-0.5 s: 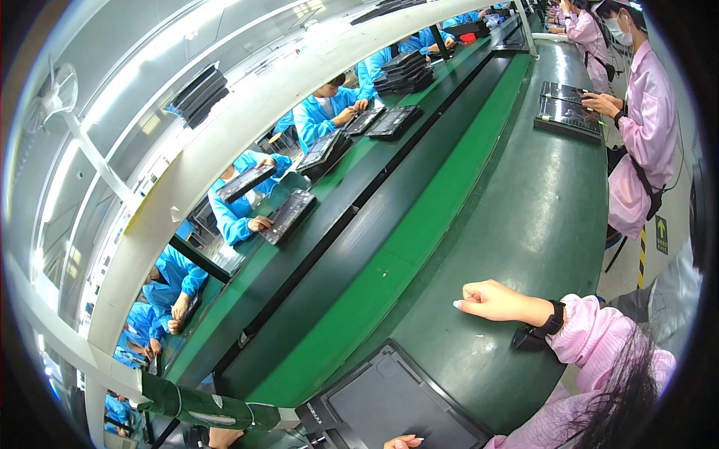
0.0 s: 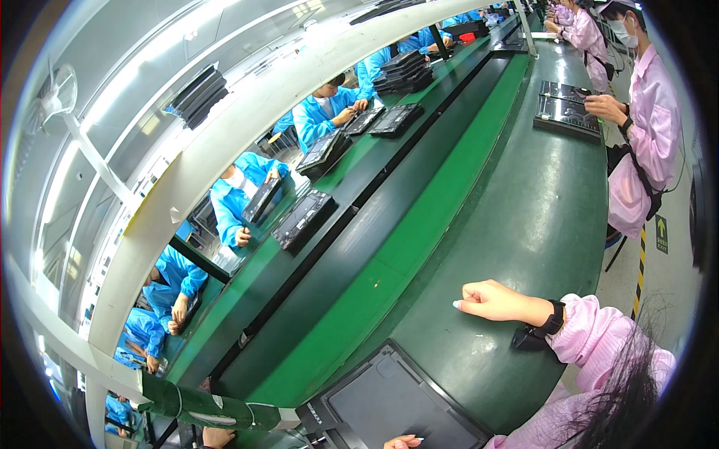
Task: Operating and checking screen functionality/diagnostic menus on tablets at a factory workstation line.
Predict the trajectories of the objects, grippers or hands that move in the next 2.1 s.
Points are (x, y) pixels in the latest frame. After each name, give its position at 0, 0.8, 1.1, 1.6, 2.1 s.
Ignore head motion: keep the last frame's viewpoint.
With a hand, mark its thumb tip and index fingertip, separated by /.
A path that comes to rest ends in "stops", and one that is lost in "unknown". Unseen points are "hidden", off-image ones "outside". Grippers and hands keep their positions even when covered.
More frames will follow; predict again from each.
right hand: (457, 305)/(479, 305) (457, 306)/(480, 305) (457, 307)/(479, 306) (456, 307)/(480, 306) (486, 263)/(496, 266)

